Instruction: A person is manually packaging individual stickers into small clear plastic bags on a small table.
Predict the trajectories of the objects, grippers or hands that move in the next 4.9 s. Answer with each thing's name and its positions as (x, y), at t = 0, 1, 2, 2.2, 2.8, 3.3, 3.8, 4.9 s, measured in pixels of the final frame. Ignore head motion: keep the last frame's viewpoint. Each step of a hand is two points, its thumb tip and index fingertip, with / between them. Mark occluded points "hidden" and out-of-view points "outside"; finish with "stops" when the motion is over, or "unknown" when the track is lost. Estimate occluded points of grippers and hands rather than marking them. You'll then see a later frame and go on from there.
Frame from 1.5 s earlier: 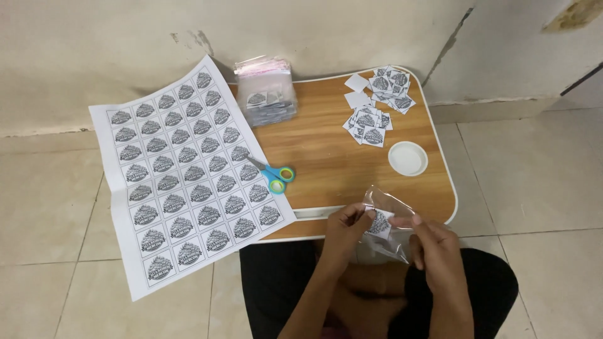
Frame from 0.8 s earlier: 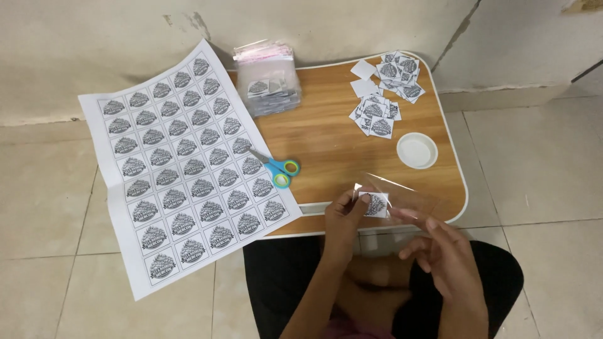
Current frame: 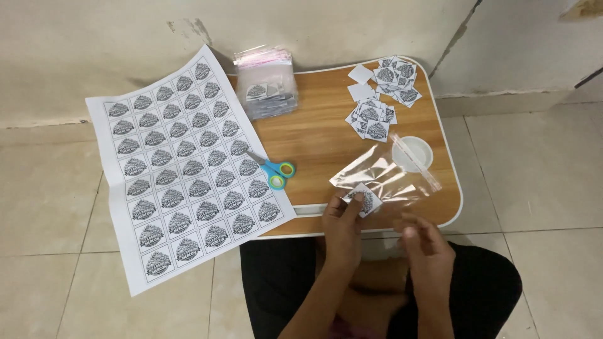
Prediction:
clear plastic bag with sticker: (384, 179) (255, 70) (263, 74) stops
pile of cut square stickers: (383, 99) (383, 99) (383, 99) (381, 92) (353, 110) (355, 129) (349, 135) (354, 136)
single square printed sticker: (377, 131) (377, 131) (377, 131) (377, 131) (340, 151) (342, 172) (366, 152) (371, 165)
left hand: (357, 199)/(355, 190) (241, 77)/(235, 72) (322, 98)/(322, 60) (387, 110)/(391, 80) (363, 126)/(358, 102) (332, 156)/(340, 128) (322, 168)/(322, 144) (342, 189)/(341, 170)
right hand: (407, 233)/(404, 218) (364, 177)/(368, 166) (364, 179)/(363, 169) (366, 180)/(365, 167) (367, 175)/(368, 168) (351, 182)/(348, 164) (350, 183)/(356, 162) (353, 179)/(356, 160)

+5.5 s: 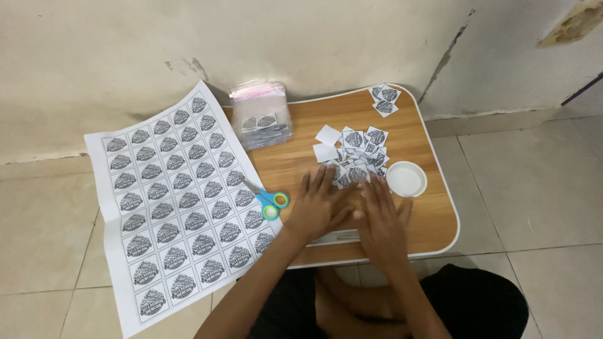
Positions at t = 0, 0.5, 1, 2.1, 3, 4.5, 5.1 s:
pile of cut square stickers: (354, 158) (372, 139) stops
single square printed sticker: (379, 189) (383, 188) (383, 188) hidden (348, 176) stops
left hand: (351, 206)/(351, 180) (366, 185)/(363, 167) (360, 176)/(356, 167) (366, 205)/(362, 194) (352, 203)/(351, 186) (383, 206)/(384, 194) (393, 220)/(403, 213)
right hand: (356, 209)/(363, 179) (452, 231)/(463, 192) unknown

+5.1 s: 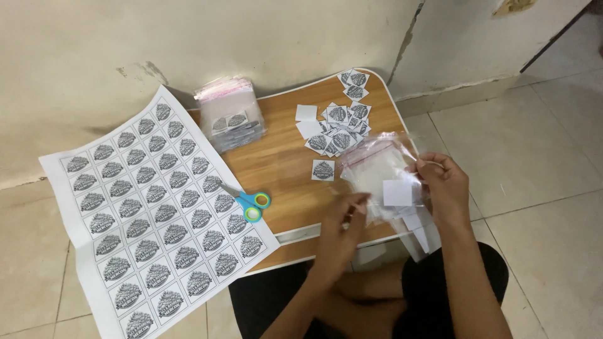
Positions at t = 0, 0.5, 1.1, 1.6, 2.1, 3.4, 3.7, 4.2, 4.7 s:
loose bunch of clear plastic bags: (386, 186) (386, 186) (386, 186) (386, 186) (385, 195) (392, 186) (405, 169) (371, 178) (353, 167)
clear plastic bag with sticker: (391, 172) (387, 159) (394, 172) (382, 183) (380, 185) hidden hidden hidden hidden
right hand: (421, 164)/(422, 157) (430, 164)/(434, 149) (421, 168)/(424, 152) (402, 171)/(410, 174) (440, 188)/(443, 195) (419, 188)/(421, 173) (428, 180)/(437, 158) (377, 196)/(376, 173) (395, 180)/(412, 147)

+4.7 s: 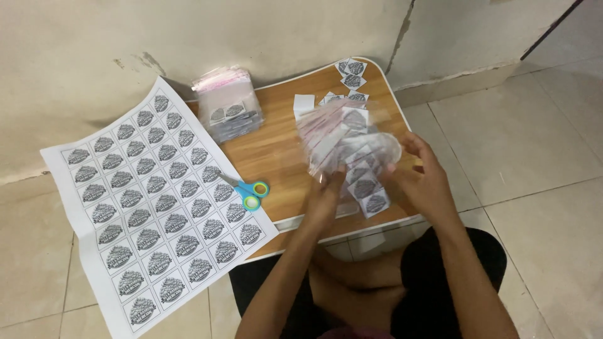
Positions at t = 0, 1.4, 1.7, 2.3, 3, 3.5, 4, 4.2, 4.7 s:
loose bunch of clear plastic bags: (347, 155) (353, 183) (352, 184) (357, 185) (358, 180) (352, 181) (350, 181) (354, 179) (345, 182)
left hand: (351, 158)/(336, 163) (330, 162)/(305, 157) (321, 184)/(307, 171) (336, 201)/(331, 207) (339, 184)/(342, 183) (341, 190)/(341, 195) (340, 186)/(336, 196) (333, 185)/(332, 195) (318, 186)/(329, 185)
right hand: (389, 168)/(405, 134) (364, 180)/(373, 171) (381, 171)/(396, 162) (380, 198)/(396, 205) (402, 178)/(403, 178) (378, 183)/(377, 179) (371, 183)/(376, 180) (388, 176)/(392, 173) (367, 182)/(369, 179)

